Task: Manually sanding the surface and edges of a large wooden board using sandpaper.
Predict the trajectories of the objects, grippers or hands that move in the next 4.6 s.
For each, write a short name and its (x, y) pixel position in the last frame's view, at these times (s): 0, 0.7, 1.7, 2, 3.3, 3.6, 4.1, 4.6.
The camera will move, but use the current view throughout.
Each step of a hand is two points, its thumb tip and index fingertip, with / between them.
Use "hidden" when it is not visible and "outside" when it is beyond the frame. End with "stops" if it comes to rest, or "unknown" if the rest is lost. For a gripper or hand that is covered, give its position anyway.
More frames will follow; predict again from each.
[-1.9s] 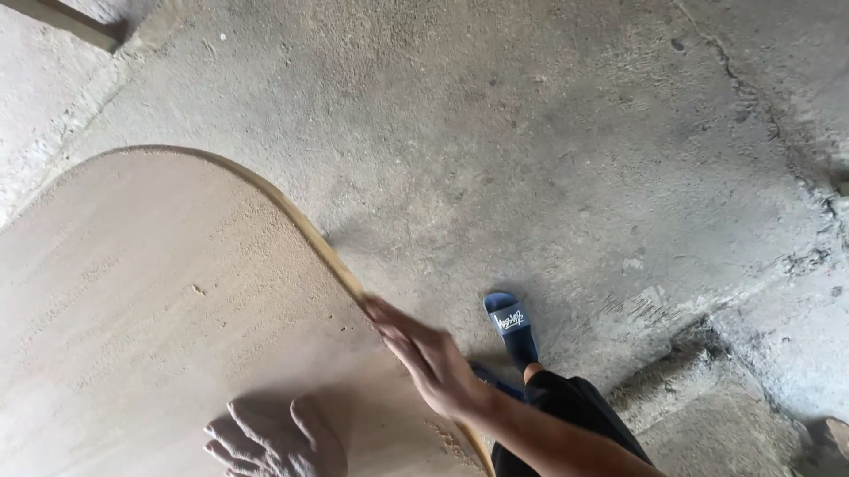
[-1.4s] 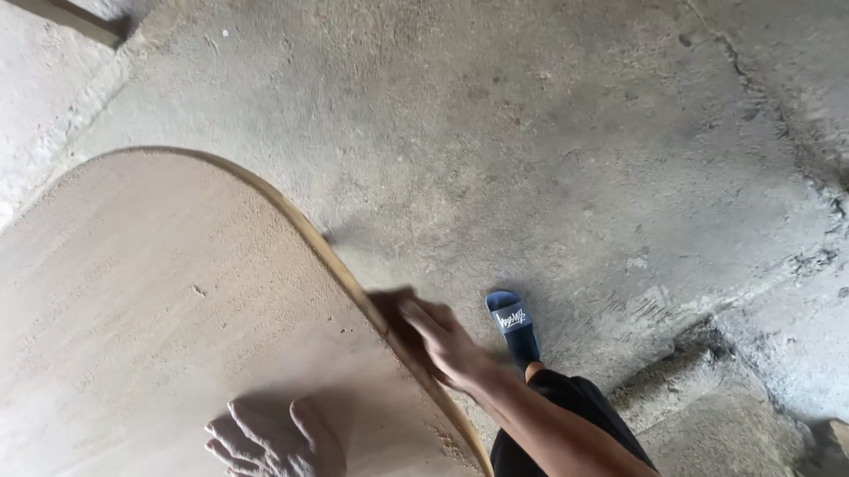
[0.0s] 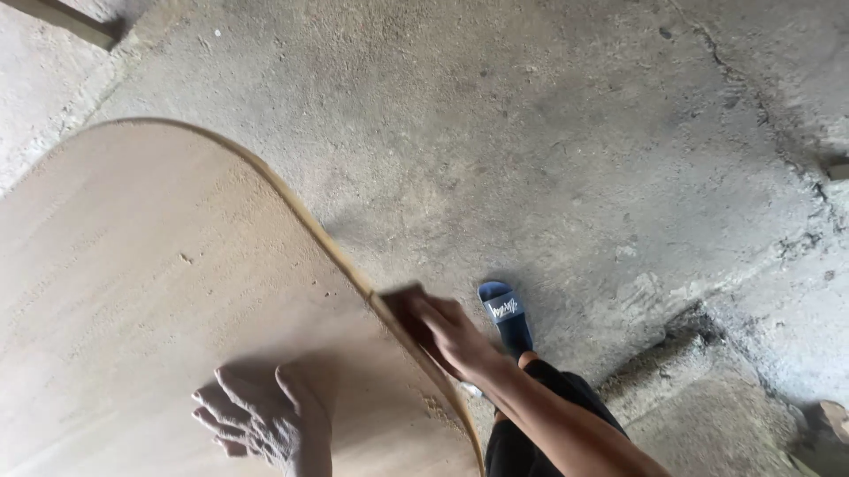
folded reddish-brown sandpaper: (410, 315) (476, 396) (473, 411) (498, 475) (473, 395) (393, 302) (345, 262) (320, 238)
left hand: (283, 362)/(213, 369) (287, 367)/(219, 378) (288, 379)/(221, 389) (282, 383)/(212, 398) (295, 373)/(226, 384) (299, 378)/(229, 390) (294, 390)/(226, 397) (293, 387)/(224, 396)
right hand: (420, 309)/(405, 327) (483, 379)/(461, 379) (486, 417)/(464, 403) (513, 465)/(488, 446) (480, 393)/(461, 376) (398, 291)/(380, 290) (346, 252)/(330, 257) (321, 222)/(308, 239)

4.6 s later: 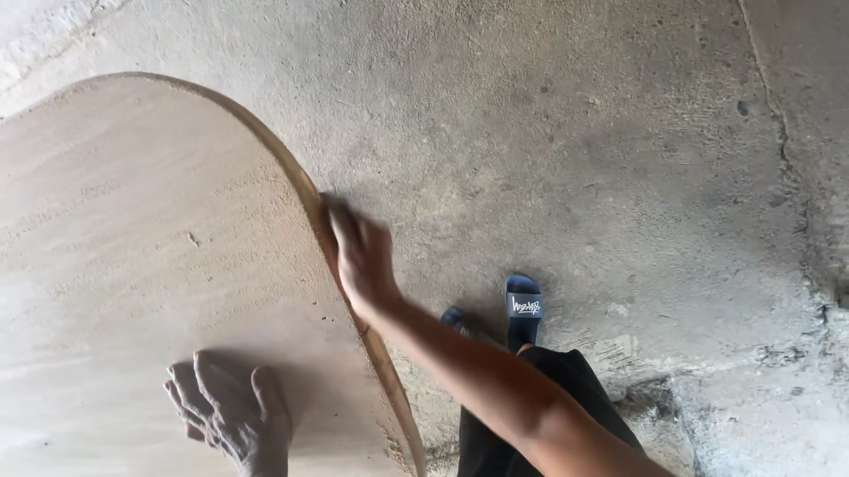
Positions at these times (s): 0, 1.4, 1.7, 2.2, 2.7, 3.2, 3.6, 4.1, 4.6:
folded reddish-brown sandpaper: (330, 223) hidden hidden hidden hidden hidden hidden hidden (364, 204)
left hand: (265, 365)/(193, 356) (267, 365)/(196, 356) (267, 371)/(196, 356) (269, 370)/(200, 352) (271, 360)/(203, 349) (276, 361)/(207, 349) (279, 360)/(211, 349) (285, 367)/(219, 354) (289, 368)/(216, 356)
right hand: (336, 208)/(317, 219) (348, 261)/(337, 232) (353, 296)/(342, 260) (343, 276)/(333, 242) (358, 299)/(346, 270) (348, 236)/(342, 204) (340, 221)/(332, 191) (351, 226)/(350, 188) (370, 181)/(349, 177)

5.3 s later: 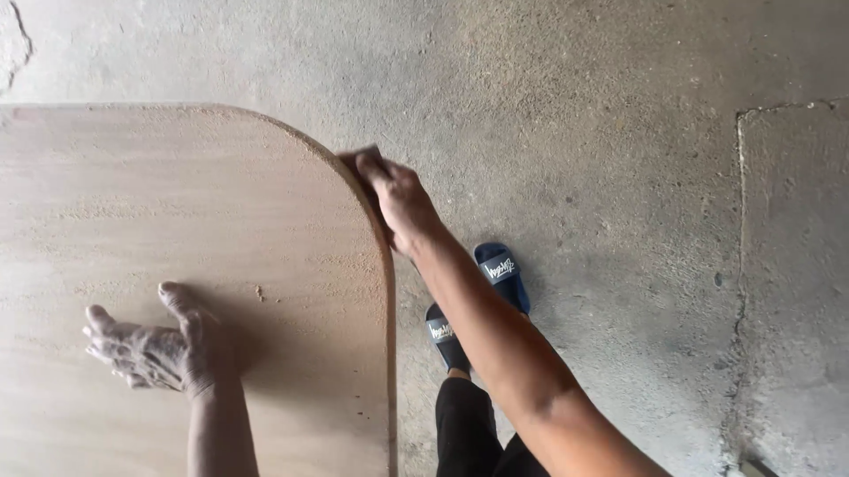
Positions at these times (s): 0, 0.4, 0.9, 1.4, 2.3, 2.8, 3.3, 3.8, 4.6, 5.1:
folded reddish-brown sandpaper: (363, 172) (365, 197) (374, 214) (371, 213) hidden hidden hidden hidden hidden hidden
left hand: (164, 282)/(83, 315) (167, 302)/(107, 308) (174, 301)/(117, 304) (174, 304)/(115, 309) (178, 307)/(111, 312) (184, 302)/(117, 307) (183, 313)/(121, 323) stops
right hand: (367, 160)/(347, 167) (368, 187)/(344, 184) (382, 210)/(363, 201) (378, 199)/(357, 187) (344, 199)/(333, 163) (297, 164)/(307, 124) (279, 153)/(289, 129) (286, 156)/(293, 138) (324, 235)/(338, 183) (348, 262)/(361, 207)

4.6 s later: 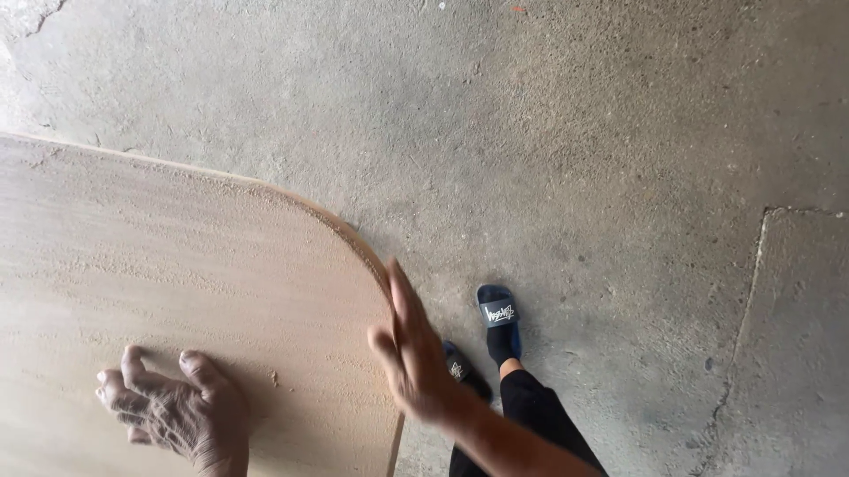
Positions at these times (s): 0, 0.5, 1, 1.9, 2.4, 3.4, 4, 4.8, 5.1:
folded reddish-brown sandpaper: hidden hidden hidden hidden (391, 283) (402, 286) (417, 302) (331, 179) (399, 278)
left hand: (191, 357)/(123, 356) (195, 356)/(127, 353) (199, 357)/(131, 355) (200, 364)/(133, 364) (193, 372)/(126, 373) (207, 370)/(139, 370) (213, 369)/(143, 371) (215, 356)/(152, 356) (214, 353)/(146, 352)
right hand: (379, 336)/(393, 268) (395, 361)/(411, 296) (379, 352)/(404, 288) (389, 313)/(381, 245) (397, 277)/(385, 286) (403, 276)/(390, 297) (414, 291)/(412, 310) (333, 172)/(314, 187) (406, 290)/(390, 258)

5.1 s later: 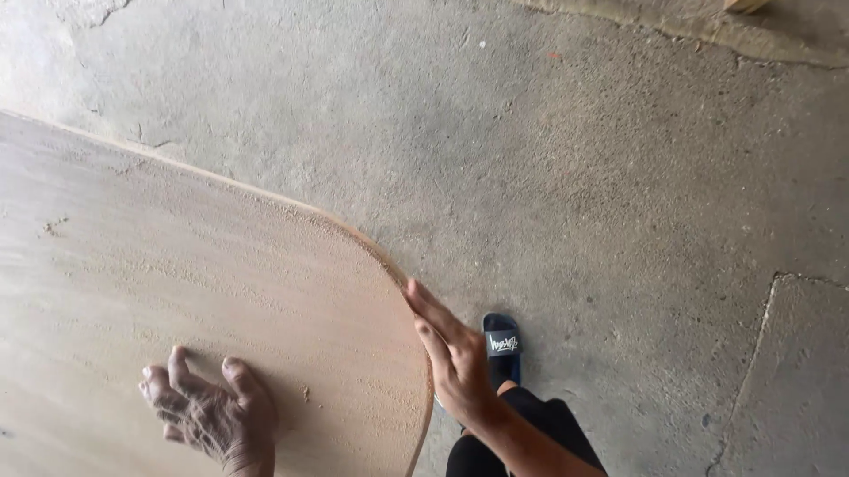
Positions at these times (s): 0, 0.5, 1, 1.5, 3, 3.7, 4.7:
folded reddish-brown sandpaper: (418, 311) (413, 329) (409, 346) (382, 426) (92, 430) (104, 401) outside
left hand: (234, 361)/(172, 354) (238, 368)/(170, 362) (223, 370)/(161, 362) (211, 345)/(174, 335) outside outside outside
right hand: (423, 323)/(411, 292) (420, 310)/(398, 282) (417, 367)/(410, 332) (401, 412)/(385, 396) (112, 435)/(74, 431) (114, 406)/(83, 402) (293, 472)/(262, 476)

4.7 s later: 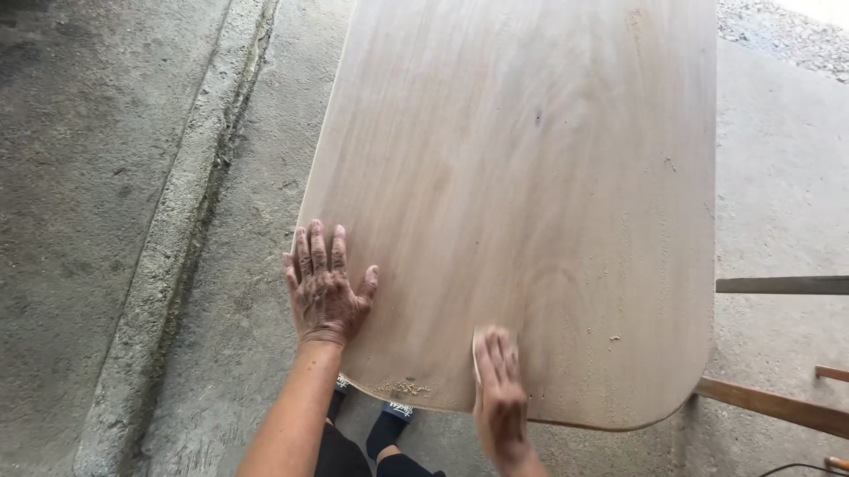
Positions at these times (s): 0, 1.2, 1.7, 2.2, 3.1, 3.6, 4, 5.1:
folded reddish-brown sandpaper: (483, 352) (493, 264) (502, 209) (488, 252) (435, 242) (462, 219) (420, 361) (474, 244)
right hand: (490, 362)/(484, 335) (496, 273)/(494, 247) (503, 209)/(501, 193) (479, 244)/(491, 222) (434, 236)/(439, 213) (461, 214)/(464, 197) (423, 358)/(427, 332) (474, 251)/(479, 225)

